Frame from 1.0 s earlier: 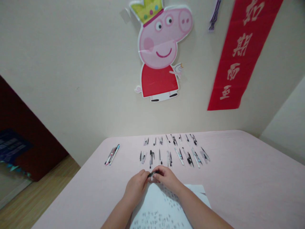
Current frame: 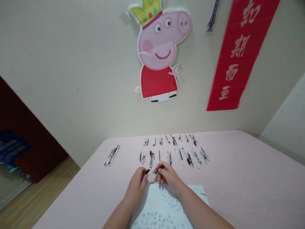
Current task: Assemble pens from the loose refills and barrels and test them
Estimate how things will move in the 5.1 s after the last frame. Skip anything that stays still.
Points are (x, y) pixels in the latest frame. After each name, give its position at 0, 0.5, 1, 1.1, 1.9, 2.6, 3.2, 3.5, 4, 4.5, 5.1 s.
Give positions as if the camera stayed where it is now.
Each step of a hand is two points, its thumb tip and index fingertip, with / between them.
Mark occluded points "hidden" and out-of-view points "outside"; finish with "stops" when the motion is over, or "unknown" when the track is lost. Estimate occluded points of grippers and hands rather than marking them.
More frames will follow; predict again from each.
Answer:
black-grip pen barrel: (147, 171) (150, 174) (151, 175) (151, 175) (151, 174) (151, 174) (149, 173) (151, 174) (146, 173) (141, 167) (147, 183)
black pen cap: (159, 169) (161, 169) (161, 169) (161, 169) (161, 168) (161, 168) (164, 165) (161, 168) (170, 161) (162, 170) (159, 171)
thin black-tipped refill: hidden hidden hidden hidden hidden hidden hidden hidden (159, 166) (156, 177) (151, 181)
left hand: (146, 175)/(148, 174) (151, 179)/(151, 176) (150, 177)/(153, 179) (150, 177)/(153, 179) (150, 177)/(153, 178) (149, 178)/(150, 178) (149, 176)/(151, 178) (151, 177)/(153, 179) (145, 178)/(146, 179) (146, 170)/(147, 172) (154, 173)/(154, 176)
right hand: (156, 169)/(157, 169) (153, 171)/(156, 172) (154, 171)/(156, 172) (154, 171)/(156, 172) (155, 170)/(156, 171) (155, 170)/(156, 171) (159, 165)/(160, 165) (155, 170)/(155, 170) (167, 157)/(168, 159) (160, 163)/(160, 165) (152, 171)/(155, 172)

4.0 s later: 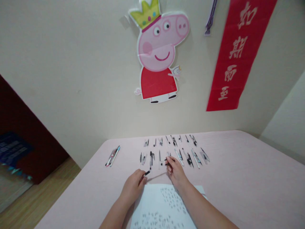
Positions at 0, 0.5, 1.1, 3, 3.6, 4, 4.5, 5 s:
black-grip pen barrel: (146, 174) (141, 167) (147, 183) hidden (140, 141) stops
black pen cap: (170, 162) (162, 170) (159, 171) hidden hidden hidden hidden hidden
thin black-tipped refill: (159, 166) (156, 177) (152, 181) hidden hidden hidden hidden hidden
left hand: (145, 178)/(147, 179) (146, 170)/(148, 172) (154, 173)/(154, 176) unknown
right hand: (167, 157)/(168, 159) (160, 163)/(160, 165) (152, 171)/(155, 173) (159, 168)/(157, 159) (160, 168)/(157, 160) (159, 168)/(156, 163) (170, 164)/(166, 156) (169, 166)/(163, 156)

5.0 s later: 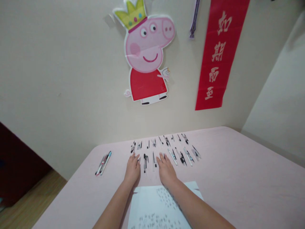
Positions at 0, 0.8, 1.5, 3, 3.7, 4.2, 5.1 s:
clear barrel with black cap: (145, 162) (145, 162) (148, 162) hidden (150, 158) (152, 161) (152, 161)
left hand: (137, 162)/(139, 156) (137, 166)/(141, 157) (143, 164)/(146, 155) (144, 162)/(145, 156) (146, 161)/(148, 156) (146, 160)/(149, 157) (148, 159)/(149, 160)
right hand: (163, 167)/(157, 158) (163, 162)/(158, 155) (155, 160)/(152, 154) (149, 160)/(146, 154) (155, 164)/(152, 156) (171, 168)/(167, 165) (160, 171)/(157, 170)

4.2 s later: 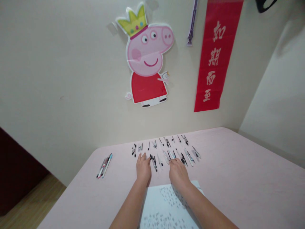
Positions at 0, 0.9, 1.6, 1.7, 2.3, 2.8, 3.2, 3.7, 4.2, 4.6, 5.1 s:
white pen barrel: (107, 166) (107, 166) (107, 166) (107, 166) (107, 166) (107, 166) (107, 166) (107, 166) (108, 163) (108, 164) (118, 163)
light blue pen cap: (111, 156) (111, 156) (111, 156) (111, 156) (111, 156) (111, 156) (111, 156) (111, 156) (111, 158) (111, 157) (121, 156)
left hand: (148, 161)/(150, 158) (150, 161)/(151, 162) (153, 165)/(151, 155) (154, 166)/(152, 156) (155, 168)/(152, 156) (149, 166)/(152, 156) (142, 162)/(142, 154) (137, 161)/(136, 156) (112, 168)/(114, 164) (108, 167)/(107, 164) (117, 168)/(118, 170)
right hand: (173, 168)/(168, 165) (162, 172)/(159, 171) (157, 169)/(155, 162) (157, 167)/(154, 162) (160, 169)/(157, 166) (158, 172)/(155, 169) (156, 183)/(151, 177) (155, 191)/(146, 186) (154, 192)/(151, 191) stops

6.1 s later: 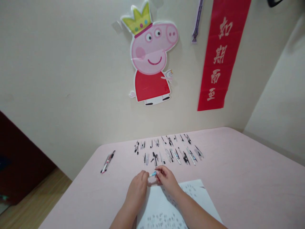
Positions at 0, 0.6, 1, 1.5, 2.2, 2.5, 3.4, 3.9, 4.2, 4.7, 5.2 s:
right hand: (155, 171)/(155, 171) (153, 177)/(152, 176) (153, 178)/(151, 177) unknown

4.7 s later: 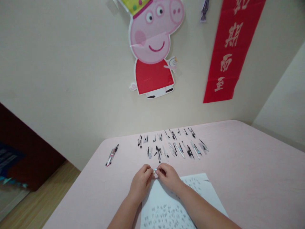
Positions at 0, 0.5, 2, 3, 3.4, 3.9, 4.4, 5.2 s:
white pen barrel: (153, 171) (151, 170) (145, 166) (147, 180) (151, 183) (148, 179) (150, 180) (140, 154)
dark refill with white tip: hidden (158, 167) (167, 158) (151, 170) (152, 179) (149, 177) (151, 177) hidden
left hand: (151, 174)/(155, 176) (150, 172)/(153, 172) (146, 169)/(149, 168) (152, 170)/(152, 170) (152, 170)/(154, 172) (151, 172)/(149, 169) (150, 168)/(151, 169) (139, 156)/(140, 155)
right hand: (158, 172)/(157, 175) (161, 169)/(159, 168) (173, 153)/(174, 157) (157, 166)/(158, 166) (156, 171)/(154, 172) (157, 174)/(153, 176) (154, 175)/(150, 174) (157, 171)/(154, 165)

